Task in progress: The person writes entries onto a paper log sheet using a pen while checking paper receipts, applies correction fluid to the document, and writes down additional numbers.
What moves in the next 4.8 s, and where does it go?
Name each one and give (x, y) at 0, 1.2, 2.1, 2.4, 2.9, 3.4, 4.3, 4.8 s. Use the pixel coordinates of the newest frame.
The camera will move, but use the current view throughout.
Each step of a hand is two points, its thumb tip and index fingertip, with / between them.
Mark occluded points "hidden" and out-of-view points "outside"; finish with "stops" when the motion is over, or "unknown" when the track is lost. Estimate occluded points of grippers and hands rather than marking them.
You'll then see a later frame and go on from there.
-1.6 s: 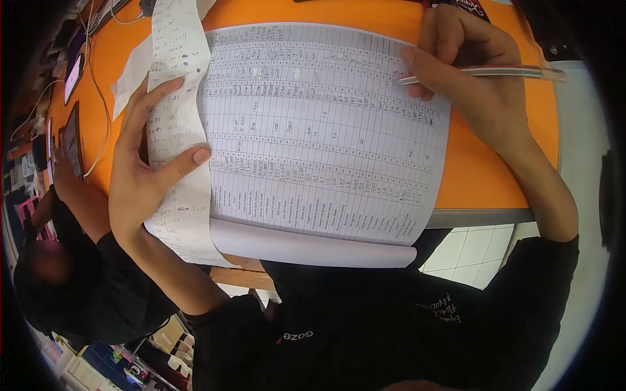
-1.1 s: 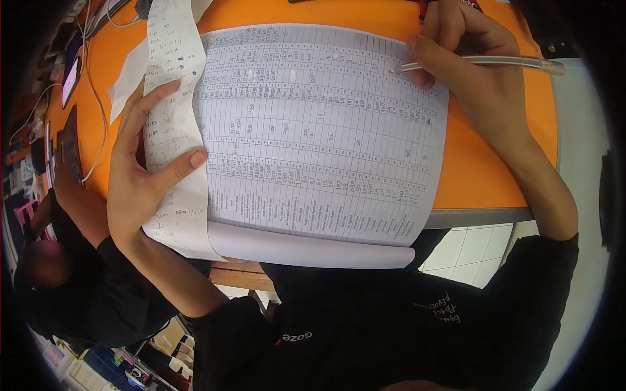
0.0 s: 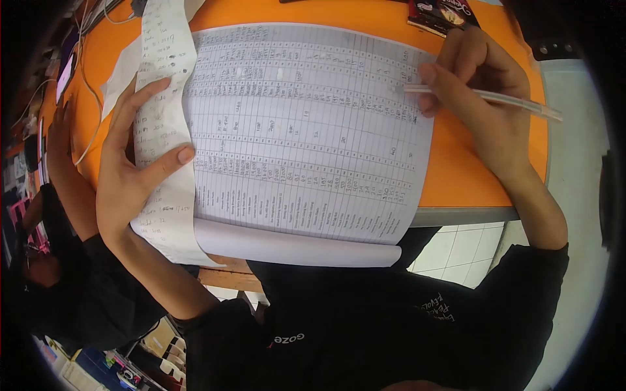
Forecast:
clear pen with red stripe: (481, 96) (471, 127) (472, 106) (472, 83) (476, 69) (477, 60) (486, 65) (491, 59)
long handwritten paper strip with taped end: (164, 119) (164, 98) (163, 97) (163, 95) (164, 92) (162, 92) (176, 83) (172, 80)
left hand: (193, 156)/(171, 86) (186, 133)/(171, 69) (187, 133)/(170, 68) (185, 133)/(169, 68) (188, 131)/(171, 63) (188, 132)/(171, 63) (203, 128)/(183, 56) (199, 124)/(181, 51)
right hand: (427, 81)/(461, 97) (411, 132)/(451, 132) (415, 104)/(455, 109) (420, 76)/(458, 86) (424, 56)/(460, 69) (424, 40)/(456, 58) (434, 44)/(471, 62) (438, 35)/(473, 55)

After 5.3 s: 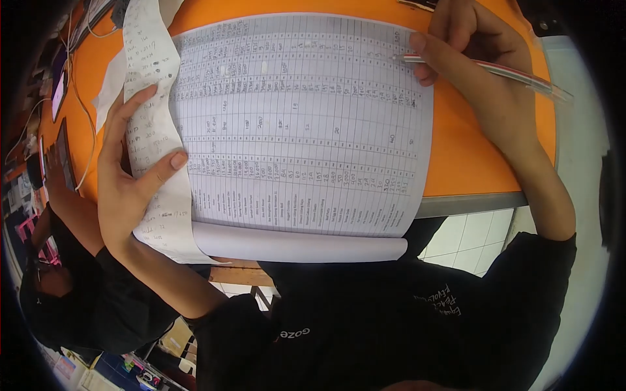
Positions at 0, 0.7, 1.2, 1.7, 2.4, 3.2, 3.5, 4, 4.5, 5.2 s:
clear pen with red stripe: (483, 67) (482, 66) (503, 56) (499, 69) (475, 81) (463, 68) (407, 151) (408, 111) (491, 81) (493, 35)
printed paper log sheet: (289, 133) (289, 133) (289, 133) (289, 133) (287, 131) (287, 127) (261, 141) (273, 138) (291, 128) (281, 134)
long handwritten paper strip with taped end: (155, 122) (154, 123) (153, 125) (151, 124) (154, 125) (149, 124) (148, 131) (152, 127) (175, 140) (174, 132)
left hand: (184, 161)/(157, 94) (182, 160)/(156, 94) (184, 161)/(156, 93) (183, 159)/(155, 92) (186, 158)/(156, 93) (179, 154)/(147, 94) (169, 148)/(139, 97) (166, 154)/(146, 103) (230, 180)/(162, 100) (234, 183)/(156, 97)
right hand: (419, 42)/(464, 60) (417, 42)/(461, 57) (447, 11)/(480, 35) (446, 17)/(440, 28) (421, 50)/(428, 32) (428, 29)/(431, 14) (374, 179)/(339, 118) (376, 129)/(365, 75) (428, 68)/(402, 41) (421, 49)/(431, 53)

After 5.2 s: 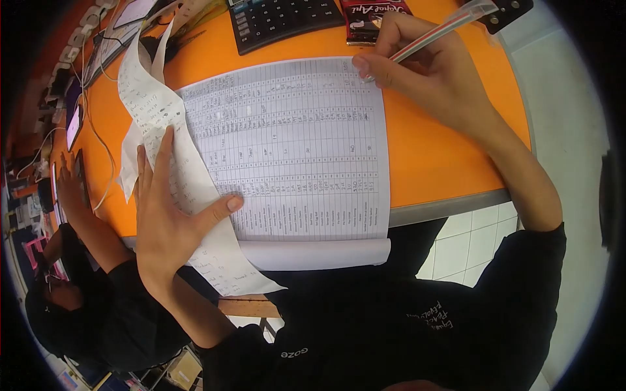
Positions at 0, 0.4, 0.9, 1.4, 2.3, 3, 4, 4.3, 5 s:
clear pen with red stripe: (425, 40) (399, 80) (192, 93) (204, 104) (202, 98) (218, 111) (214, 89) (223, 67) (213, 109)
long handwritten paper strip with taped end: (186, 161) (182, 156) (168, 151) (182, 147) (188, 134) (181, 67) (167, 112) (193, 143) (171, 69)
long handwritten paper strip with torn ends: (131, 147) (131, 147) (131, 147) (122, 119) (97, 79) (181, 139) (217, 172) (226, 158) (180, 137)
left hand: (236, 203)/(171, 133) (173, 170)/(174, 150) (171, 176)/(162, 150) (118, 172)/(99, 162) (67, 206)/(46, 196) (230, 273)/(259, 239) (241, 230)/(190, 142) (282, 307)/(281, 242) (240, 219)/(215, 160)
right hand: (367, 72)/(379, 73) (331, 65)/(332, 55) (180, 101)/(161, 87) (200, 109)/(179, 97) (195, 112)/(180, 88) (210, 104)/(186, 82) (188, 112)/(187, 88) (181, 98)/(183, 64) (193, 115)/(192, 90)

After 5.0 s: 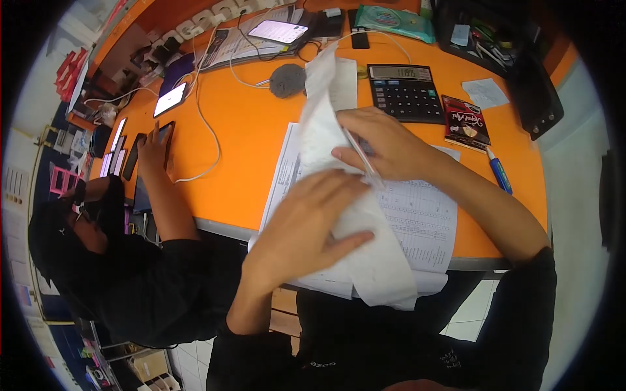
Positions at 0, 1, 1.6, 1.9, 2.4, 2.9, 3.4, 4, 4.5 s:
clear pen with red stripe: (360, 152) (331, 72) (353, 194) (353, 196) (353, 200) (379, 209) (384, 214) stops
long handwritten paper strip with taped end: (337, 108) (336, 144) (321, 160) (321, 161) (324, 167) (328, 170) (329, 167) stops
long handwritten paper strip with torn ends: (328, 161) (260, 140) (253, 131) stops
left hand: (366, 235)/(364, 188) (317, 183)/(301, 144) (302, 167)/(283, 124) (311, 168)/(278, 123) (313, 186)/(305, 144) (316, 180)/(305, 159) (326, 198)/(311, 139) (328, 201)/(289, 129) (328, 203)/(289, 134)
right hand: (343, 150)/(347, 131) (339, 65)/(340, 48) (351, 209)/(349, 205) (351, 212)/(352, 206) (352, 213)/(348, 207) (371, 229)/(355, 213) (372, 245)/(357, 217) stops

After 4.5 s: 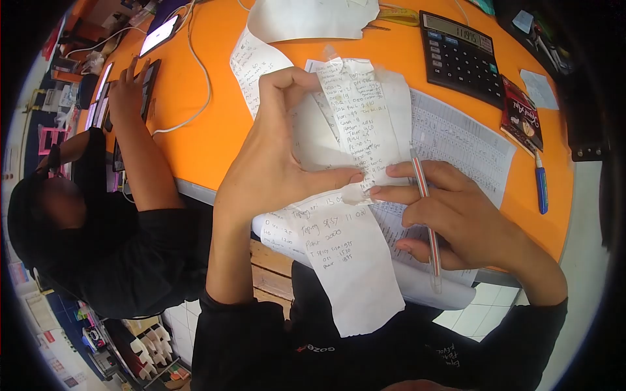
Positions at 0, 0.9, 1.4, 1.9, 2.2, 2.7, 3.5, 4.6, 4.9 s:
clear pen with red stripe: (427, 211) (427, 210) (426, 210) (458, 168) (546, 133) (560, 167) (543, 227) (541, 198) (550, 175)
left hand: (351, 178)/(309, 75) (352, 179)/(315, 78) (350, 176)/(325, 84) (352, 174)/(326, 79) (357, 174)/(332, 78) stops
right hand: (401, 245)/(389, 207) (403, 244)/(389, 207) (403, 246)/(389, 208) (465, 217)/(447, 191) (537, 118)/(517, 129) (528, 145)/(541, 155) (496, 243)/(523, 236) (503, 198)/(528, 206) (513, 166)/(534, 179)

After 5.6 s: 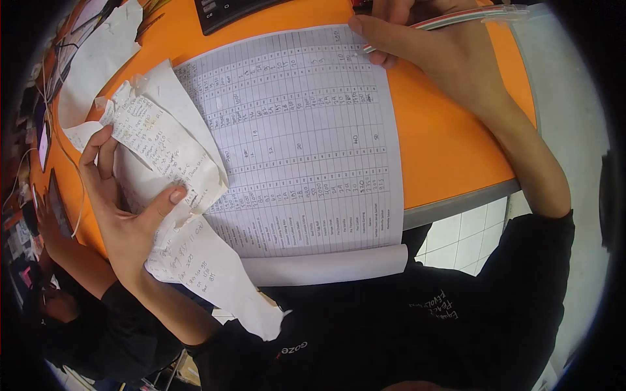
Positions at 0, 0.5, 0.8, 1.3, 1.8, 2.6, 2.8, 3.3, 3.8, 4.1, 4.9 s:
clear pen with red stripe: (442, 22) (446, 20) (449, 22) (439, 32) (443, 64) (418, 147) (404, 155) (461, 67) (448, 58) (446, 61) (456, 67)
printed paper log sheet: (280, 152) (280, 152) (280, 152) (280, 152) (280, 152) (286, 151) (282, 147) (267, 150) stops
long handwritten paper strip with taped end: (166, 147) (166, 147) (169, 140) (161, 137) (162, 143) (168, 133) (171, 133) (168, 134) (164, 139) (172, 129) (174, 128)
left hand: (174, 187)/(110, 127) (178, 189)/(109, 127) (185, 185)/(112, 125) (183, 185)/(112, 123) (183, 190)/(115, 120) (188, 189)/(126, 119) (189, 182)/(126, 115) (185, 183)/(133, 129) (181, 182)/(127, 126) (185, 176)/(134, 123) (179, 175)/(136, 118)
right hand: (360, 26)/(410, 33) (365, 27)/(414, 32) (374, 20)/(413, 33) (366, 25)/(384, 17) (379, 53)/(385, 42) (415, 217)/(362, 156) (412, 223)/(364, 172) (415, 109)/(367, 67) (393, 45)/(393, 49) (385, 54)/(399, 55) (401, 58)/(436, 61)

